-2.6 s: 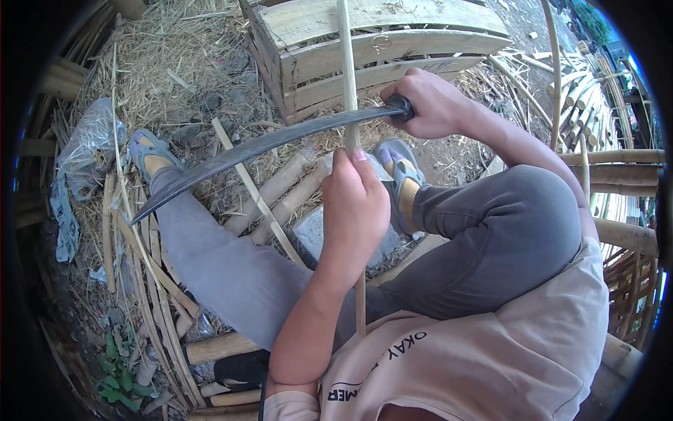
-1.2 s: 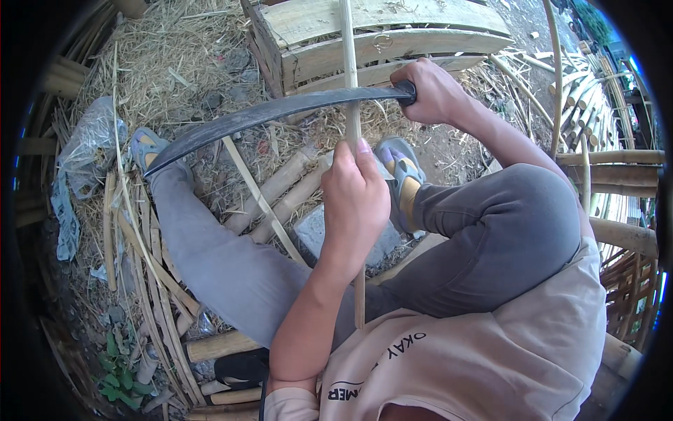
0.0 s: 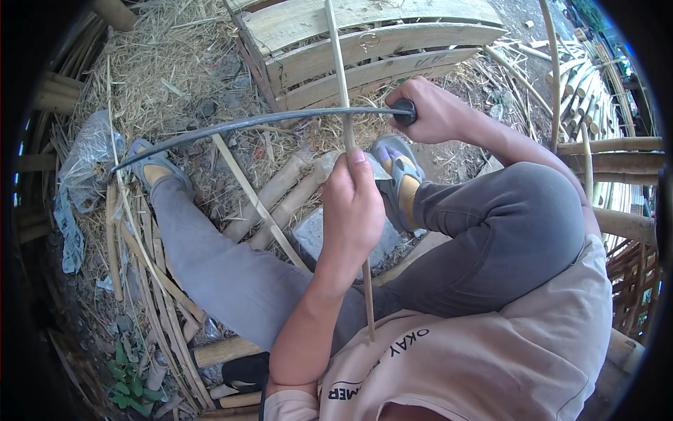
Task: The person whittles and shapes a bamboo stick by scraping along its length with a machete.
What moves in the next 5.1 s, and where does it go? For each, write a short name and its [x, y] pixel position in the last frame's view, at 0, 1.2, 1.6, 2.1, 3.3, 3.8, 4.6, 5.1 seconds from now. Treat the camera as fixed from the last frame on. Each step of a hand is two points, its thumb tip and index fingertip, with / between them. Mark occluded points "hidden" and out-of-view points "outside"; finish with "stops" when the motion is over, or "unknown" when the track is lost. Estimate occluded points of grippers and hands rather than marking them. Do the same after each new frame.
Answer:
black curved machete: [273, 118] [298, 81] [295, 79] [298, 50] [280, 103] outside [270, 99] [279, 126]
thin bamboo stick: [350, 147] [346, 150] [344, 146] [341, 131] [331, 150] [340, 159] [335, 144] [342, 153]
left hand: [358, 149]/[367, 178] [344, 145]/[364, 173] [356, 147]/[359, 170] [354, 154]/[351, 169] [345, 154]/[346, 170] [354, 171]/[348, 191] [328, 137]/[346, 155] [327, 140]/[355, 160]
right hand: [396, 122]/[396, 113] [420, 91]/[408, 77] [422, 85]/[415, 75] [433, 54]/[429, 40] [406, 81]/[411, 74] [469, 12]/[477, 14] [387, 106]/[406, 91] [389, 111]/[401, 100]

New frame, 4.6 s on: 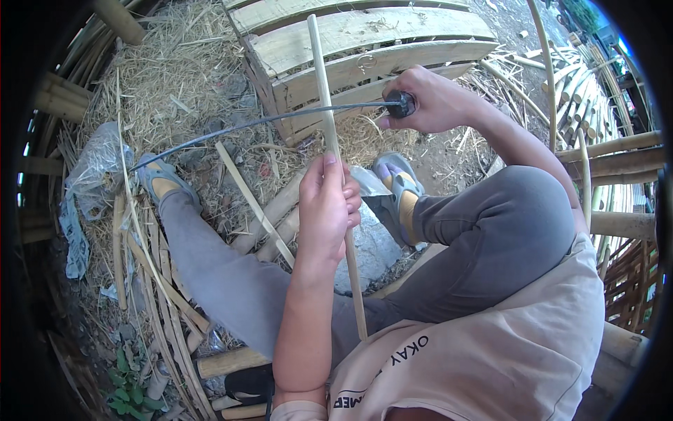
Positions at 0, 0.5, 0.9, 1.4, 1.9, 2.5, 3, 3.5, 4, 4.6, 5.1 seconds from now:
black curved machete: [276, 118] [284, 143] [282, 151] [300, 89] [285, 153] [317, 50] [287, 161] [320, 56] [316, 60] [424, 12] [298, 135]
thin bamboo stick: [335, 160] [342, 169] [348, 171] [342, 176] [337, 164] [360, 175] [347, 161] [369, 178] [356, 179] [359, 164] [350, 177]
left hand: [330, 154]/[346, 170] [329, 157]/[354, 174] [331, 158]/[361, 177] [328, 162]/[358, 183] [332, 155]/[349, 169] [359, 170]/[369, 192] [358, 165]/[364, 187] [381, 188]/[378, 211] [367, 189]/[365, 210] [362, 180]/[369, 205] [338, 165]/[362, 192]
right hand: [383, 123]/[401, 108] [386, 128]/[397, 117] [402, 121]/[390, 110] [411, 96]/[403, 89] [406, 123]/[396, 116] [424, 89]/[415, 81] [419, 117]/[410, 107] [435, 75]/[430, 70] [428, 62]/[425, 53] [442, 42]/[451, 41] [399, 117]/[406, 109]

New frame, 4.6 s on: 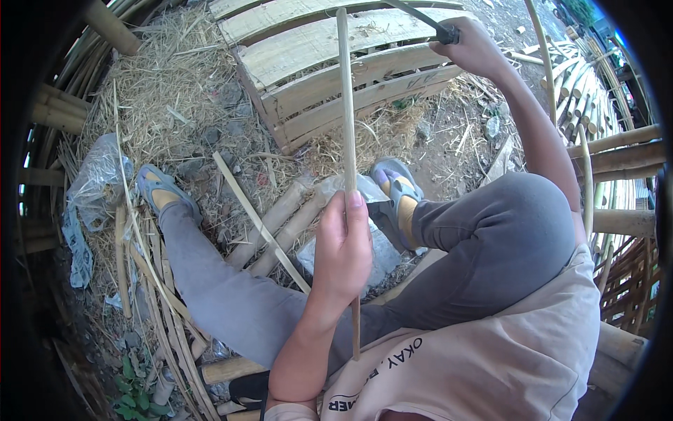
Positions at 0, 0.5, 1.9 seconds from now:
black curved machete: [415, 14] [291, 147] [290, 164]
thin bamboo stick: [351, 177] [343, 189] [345, 182]
left hand: [354, 193]/[363, 217] [330, 178]/[355, 204] [348, 176]/[358, 193]
right hand: [435, 44]/[445, 43] [393, 125]/[400, 116] [404, 124]/[393, 110]

